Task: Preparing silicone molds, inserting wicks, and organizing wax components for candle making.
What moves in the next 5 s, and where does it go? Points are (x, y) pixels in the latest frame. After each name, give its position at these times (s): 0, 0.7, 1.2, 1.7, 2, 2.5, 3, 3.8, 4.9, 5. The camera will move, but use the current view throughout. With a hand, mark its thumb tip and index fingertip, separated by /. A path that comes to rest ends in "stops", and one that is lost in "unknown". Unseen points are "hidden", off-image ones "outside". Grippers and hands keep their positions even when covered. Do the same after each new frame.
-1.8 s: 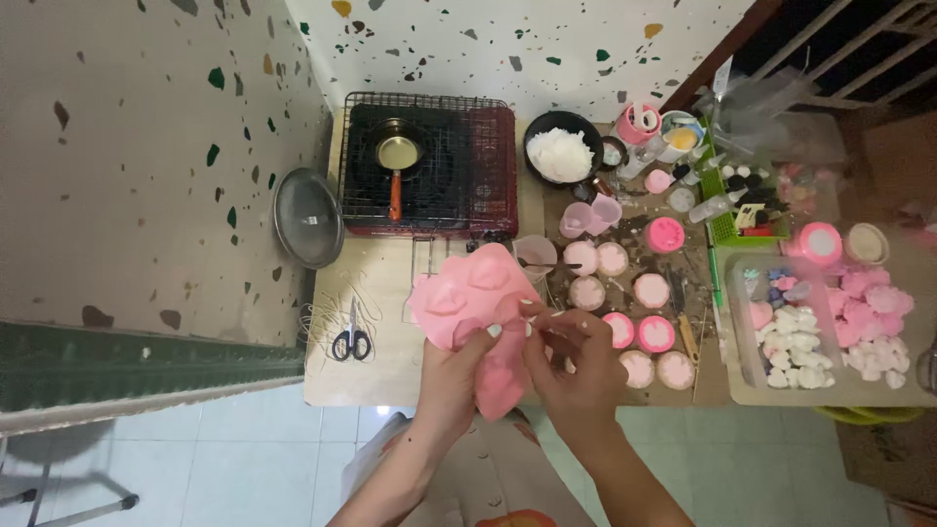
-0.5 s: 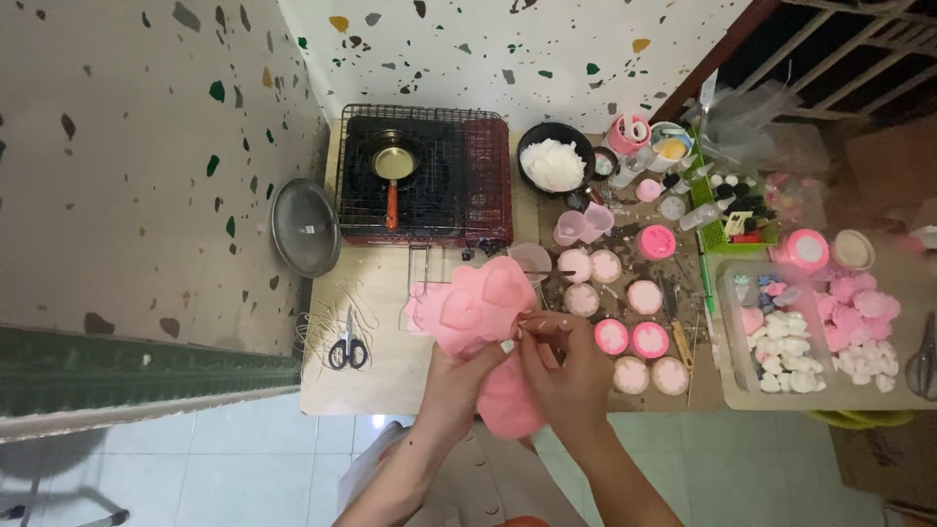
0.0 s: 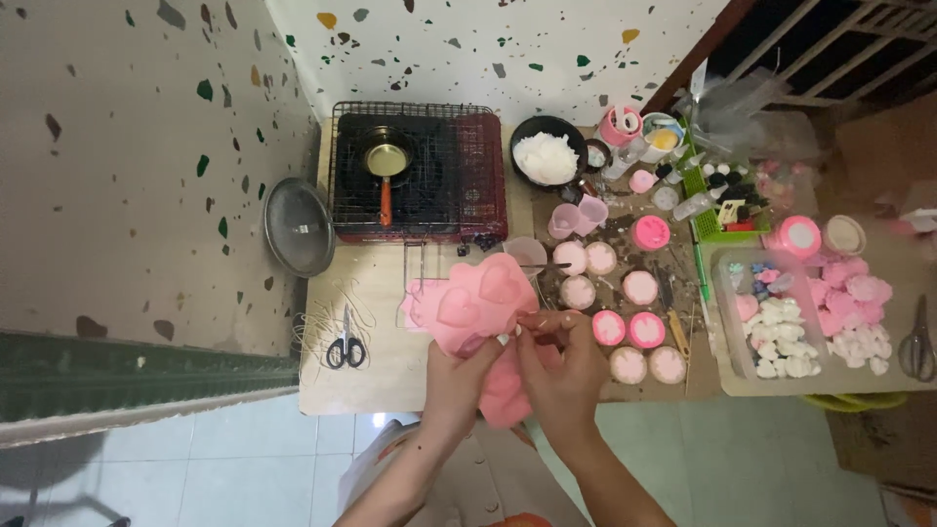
large pink silicone heart mold: (483, 318) (486, 326) (464, 322) (469, 322) (475, 322) (486, 308) (489, 318) (484, 311) (527, 318) (534, 322)
left hand: (499, 342)/(500, 320) (485, 332)/(484, 316) (452, 322)/(458, 313) (449, 337)/(450, 308) (456, 334)/(457, 305) (474, 335)/(468, 308) (478, 335)/(471, 320) (489, 338)/(483, 345) (490, 349)/(510, 323) (497, 341)/(511, 327)
right hand: (524, 330)/(541, 323) (576, 323)/(580, 305) (561, 376)/(566, 375) (542, 366)/(545, 363) (540, 365)/(543, 363) (529, 361)/(534, 359) (595, 338)/(596, 330) (509, 336)/(530, 315) (532, 339)/(567, 331) (535, 342)/(570, 335)

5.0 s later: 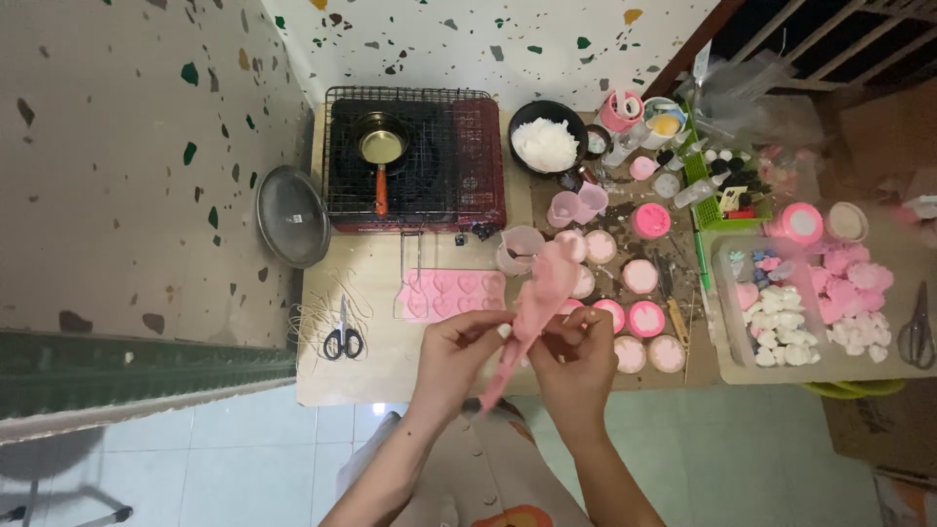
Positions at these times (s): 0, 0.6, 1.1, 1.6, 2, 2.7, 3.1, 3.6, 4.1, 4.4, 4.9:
large pink silicone heart mold: (533, 312) (555, 325) (559, 336) (551, 330) (530, 344) (526, 347) (521, 383) (522, 378) (519, 345) (520, 331) (522, 304)
left hand: (495, 332)/(509, 318) (513, 354)/(519, 337) (513, 368)/(516, 350) (516, 355)/(515, 331) (509, 352)/(510, 335) (507, 344)/(514, 340) (513, 342)/(522, 330) (515, 356)/(525, 348) (497, 328)/(505, 320) (493, 328)/(499, 329) (515, 337)/(513, 331)
right hand: (534, 333)/(570, 325) (540, 351)/(554, 326) (544, 359)/(555, 332) (532, 352)/(569, 310) (535, 354)/(574, 333) (540, 355)/(579, 336) (541, 342)/(581, 329) (561, 353)/(580, 338) (577, 354)/(580, 324) (573, 353)/(570, 335) (544, 355)/(543, 338)

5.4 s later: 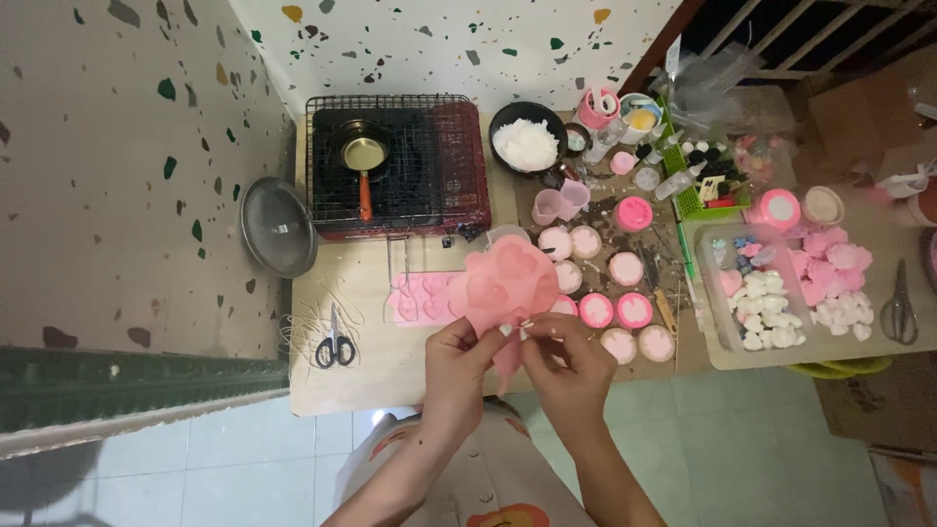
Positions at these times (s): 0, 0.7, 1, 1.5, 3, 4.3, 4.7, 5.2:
large pink silicone heart mold: (505, 299) (507, 300) (505, 304) (507, 302) (604, 301) (676, 273) (671, 276) (663, 276)
long wooden skewer: (678, 328) (678, 328) (678, 328) (678, 328) (648, 323) (776, 354) (782, 360) (780, 368)
left hand: (503, 331)/(507, 322) (506, 335)/(512, 328) (501, 335)/(507, 327) (500, 330)/(497, 332) (599, 317)/(596, 307) (684, 307)/(676, 281) (678, 308)/(671, 285) (670, 309)/(667, 290)
right hand: (529, 338)/(533, 328) (521, 340)/(529, 335) (523, 343)/(526, 335) (534, 336)/(573, 322) (644, 356)/(649, 355) (714, 330)/(736, 329) (714, 326)/(728, 323) (711, 327)/(725, 322)

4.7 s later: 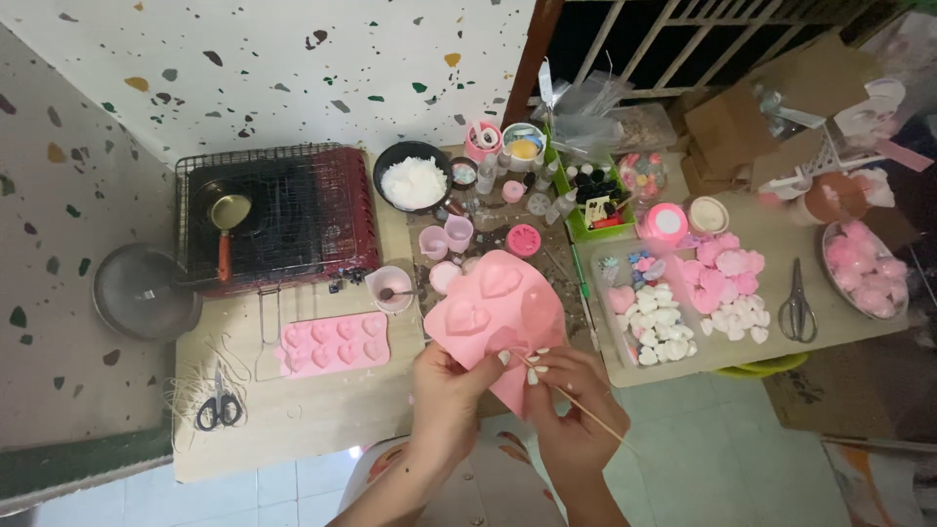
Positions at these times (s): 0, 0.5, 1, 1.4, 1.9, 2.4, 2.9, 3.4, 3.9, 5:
large pink silicone heart mold: (498, 322) (491, 322) (489, 326) (486, 326) (522, 349) (526, 358) (519, 356) (509, 352) (517, 340) (515, 359)
long wooden skewer: (584, 410) (575, 422) (578, 424) (577, 421) (697, 359) (662, 299) (660, 298) (620, 345) (656, 315) (645, 325)
left hand: (505, 356)/(499, 331) (499, 357)/(497, 336) (498, 361)/(495, 341) (493, 356)/(491, 335) (505, 361)/(514, 315) (514, 359)/(524, 294) (512, 354)/(513, 287) stops
right hand: (533, 374)/(539, 372) (524, 377)/(530, 373) (524, 381)/(531, 382) (519, 380)/(525, 375) (563, 369)/(559, 360) (561, 355)/(568, 341) (553, 345)/(567, 332) (545, 347)/(548, 333) stops

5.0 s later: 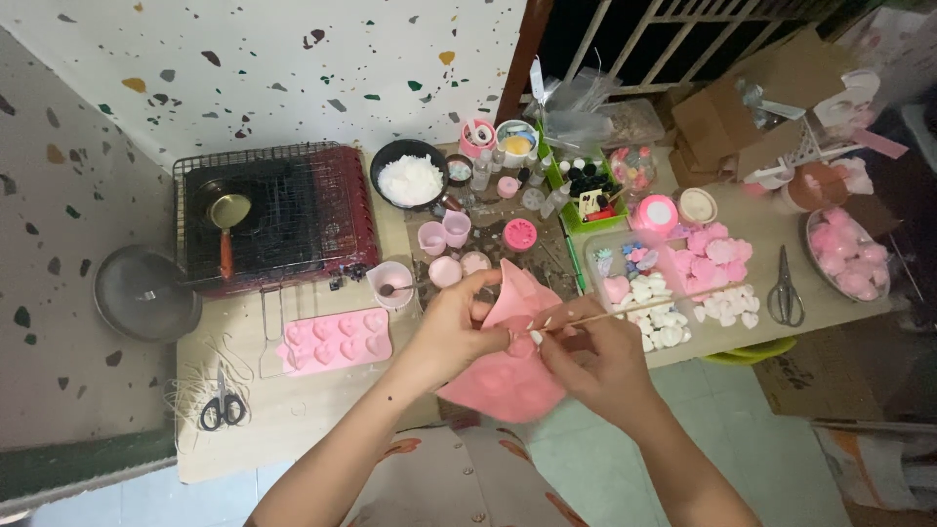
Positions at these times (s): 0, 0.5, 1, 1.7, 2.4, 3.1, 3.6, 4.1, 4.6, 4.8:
large pink silicone heart mold: (514, 348) (523, 330) (526, 301) (518, 306) (517, 285) (434, 308) (298, 310) (301, 332) (293, 322) (303, 325)
long wooden skewer: (638, 307) (580, 329) (509, 302) (664, 270) (509, 260) (582, 312) (565, 312) stops
left hand: (508, 338)/(505, 277) (509, 327)/(510, 290) (512, 318)/(504, 281) (495, 300)/(491, 265) (497, 308)/(485, 280) (394, 309)/(391, 302) (254, 334)/(269, 309) (303, 357)/(291, 332) (316, 366)/(292, 324) (306, 363)/(285, 319)
right hand: (545, 338)/(551, 325) (584, 333)/(569, 318) (542, 343)/(536, 316) (575, 325)/(585, 314) (509, 316)/(517, 309) (582, 319)/(583, 323) (451, 385)/(451, 376) (447, 384)/(449, 382) (437, 389)/(441, 386) (438, 381)/(440, 377)

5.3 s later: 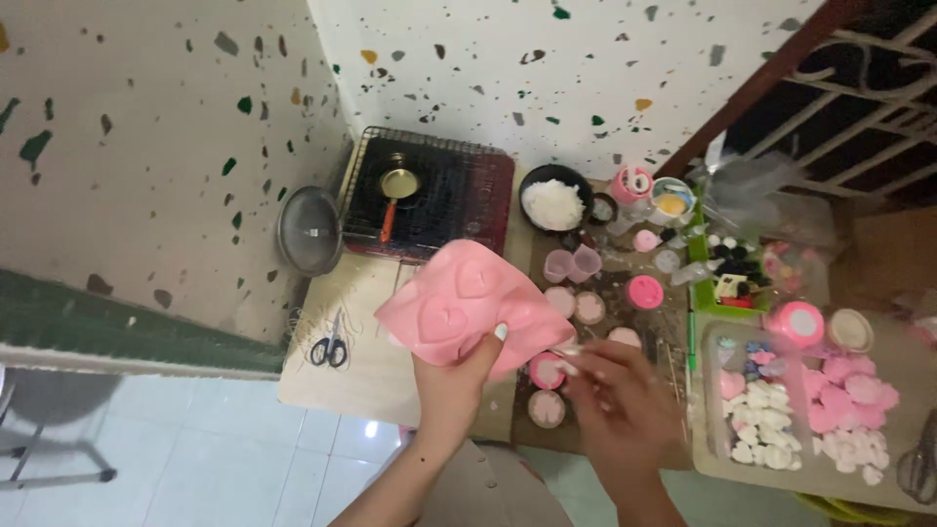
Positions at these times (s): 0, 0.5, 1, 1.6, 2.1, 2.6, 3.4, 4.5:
large pink silicone heart mold: (471, 309) (493, 306) (511, 312) (513, 309) (520, 325) (503, 320) stops
left hand: (499, 333)/(482, 306) (533, 343)/(516, 309) (548, 346)/(536, 318) (546, 346)/(547, 321) (550, 357)/(552, 335) (532, 345)/(536, 330) (533, 350)/(535, 328) (537, 354)/(535, 333)
right hand: (580, 365)/(585, 348) (568, 334)/(604, 320) (572, 330)/(603, 331) (572, 338)/(607, 335) (571, 334)/(604, 337) (574, 344)/(601, 326) (558, 338)/(563, 328) (554, 348)/(560, 338)

